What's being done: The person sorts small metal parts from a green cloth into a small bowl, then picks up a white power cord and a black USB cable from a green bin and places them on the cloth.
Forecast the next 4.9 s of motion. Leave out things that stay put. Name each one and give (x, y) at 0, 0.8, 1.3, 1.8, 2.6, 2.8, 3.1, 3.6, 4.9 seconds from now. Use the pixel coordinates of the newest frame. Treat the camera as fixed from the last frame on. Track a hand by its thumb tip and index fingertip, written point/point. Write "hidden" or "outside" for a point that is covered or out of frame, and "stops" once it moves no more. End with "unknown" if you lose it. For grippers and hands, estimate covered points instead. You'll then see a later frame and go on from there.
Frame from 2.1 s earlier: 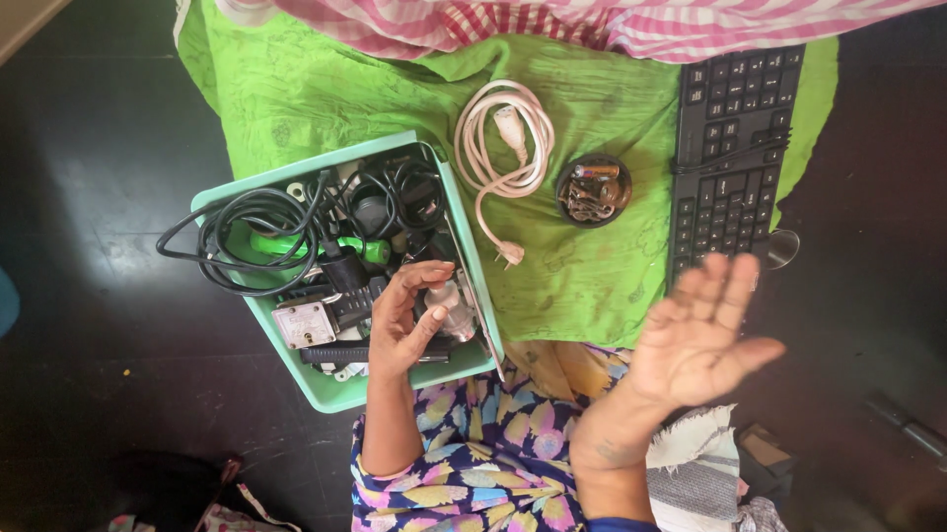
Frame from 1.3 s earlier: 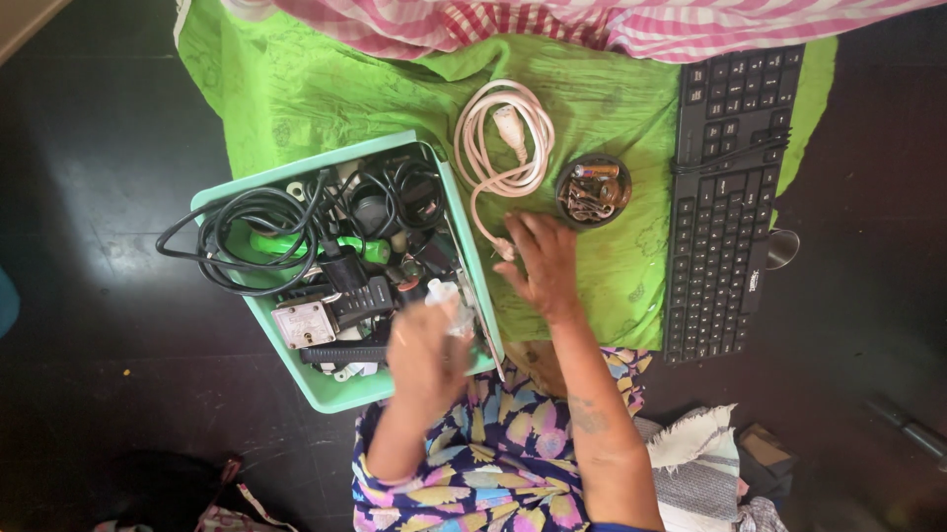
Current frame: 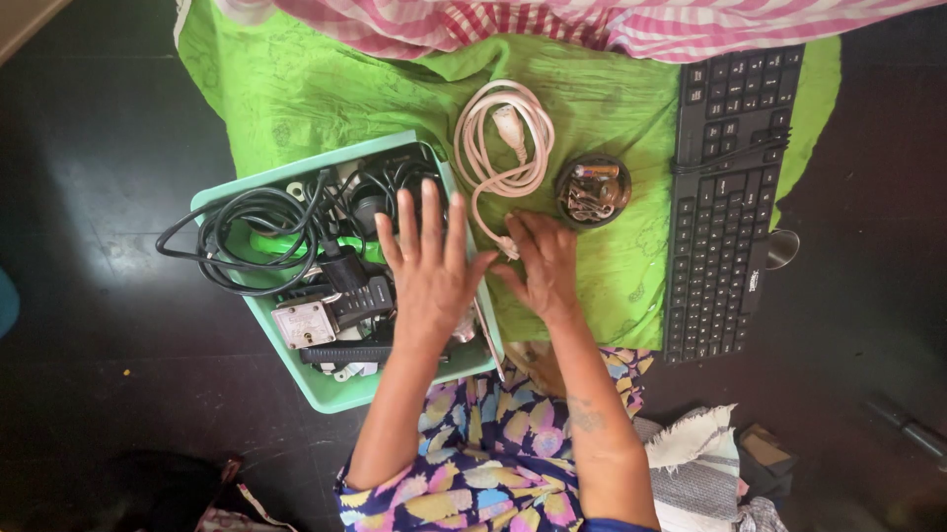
small clear plastic bottle: (465, 325) (465, 325) (465, 325) (446, 304) (477, 152) stops
black USB cable: (249, 238) (249, 238) (249, 238) (249, 238) (249, 238) (249, 238) (249, 238) (247, 231) (386, 323)
black charger with thin cord: (342, 267) (342, 267) (342, 267) (342, 267) (342, 267) (342, 267) (342, 267) (342, 267) (361, 241)
left hand: (496, 253)/(451, 197) (459, 250)/(446, 209) (413, 262)/(419, 228) (398, 273)/(412, 236) (418, 270)/(420, 236) (387, 274)/(380, 257) (276, 243)/(204, 248) (267, 251)/(205, 248) (328, 382)/(318, 381)
right hand: (492, 259)/(512, 216) (512, 145)/(518, 113) (511, 208)/(519, 165) (444, 321)/(450, 280) (495, 195)/(484, 153) (497, 239)/(501, 212) (517, 244)/(511, 220) (518, 243)/(511, 222) (422, 337)/(424, 315)

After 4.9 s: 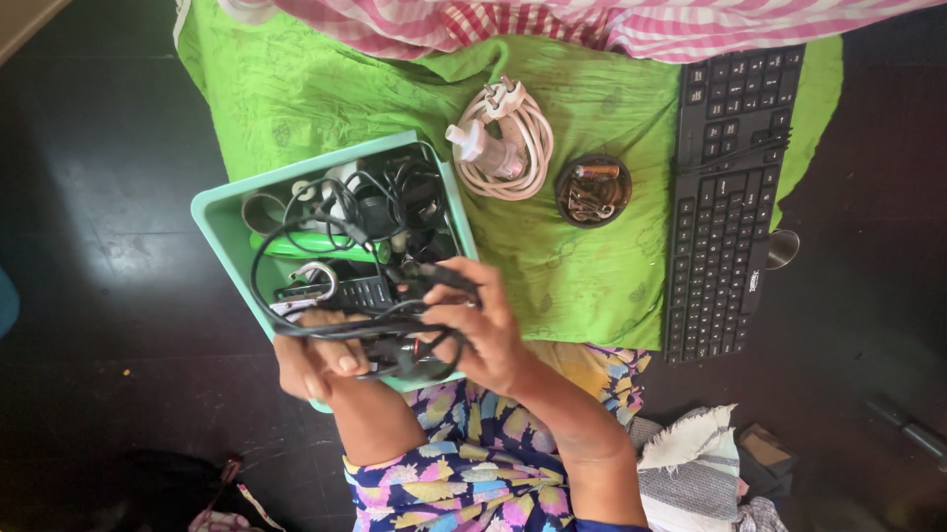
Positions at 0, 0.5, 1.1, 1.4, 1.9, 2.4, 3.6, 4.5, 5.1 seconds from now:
black USB cable: (388, 319) (611, 311) (569, 281) (569, 281) (560, 270) (550, 279) (545, 281) (702, 317) (634, 263)
black charger with thin cord: (363, 236) (546, 311) (530, 305) (527, 305) (522, 298) (524, 301) (522, 310) (528, 309) (531, 309)
left hand: (330, 379)/(319, 377) (398, 352)/(418, 328) (440, 265)/(432, 251) (438, 263)/(431, 245) (444, 299)/(435, 241) (394, 294)/(406, 253) (421, 315)/(283, 270) (445, 446)/(440, 432) (564, 444)/(589, 431)
right hand: (424, 333)/(426, 311) (624, 331)/(640, 279) (601, 346)/(642, 314) (568, 415)/(602, 382) (525, 312)/(537, 277) (663, 350)/(650, 283) (555, 304)/(564, 279) (722, 355)/(736, 335) (659, 404)/(665, 376)

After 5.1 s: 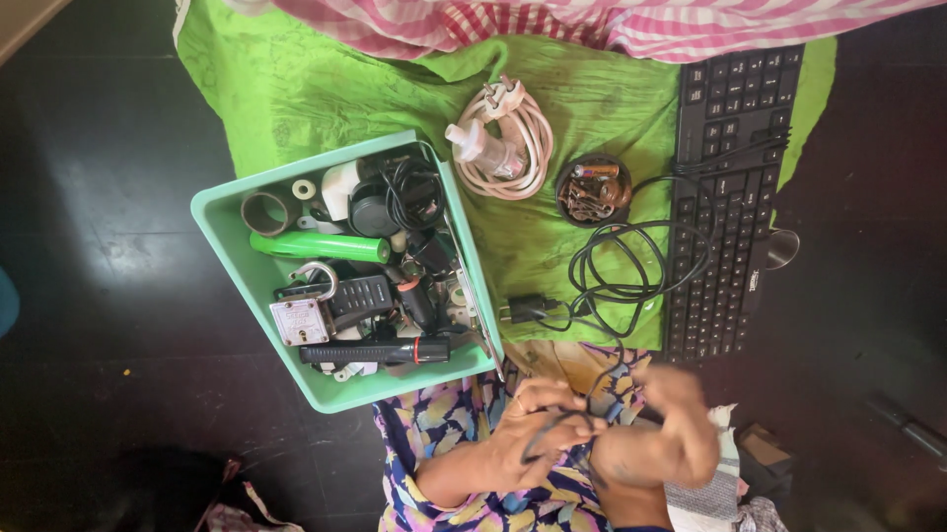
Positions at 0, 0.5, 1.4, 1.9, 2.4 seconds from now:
left hand: (563, 446)/(587, 432) (584, 437)/(607, 408) (576, 441)/(589, 411) (555, 526)/(576, 525) (592, 515)/(568, 485)
right hand: (658, 404)/(663, 377) (670, 435)/(667, 423) (655, 492)/(672, 502) (561, 439)/(556, 413) (606, 492)/(613, 473)

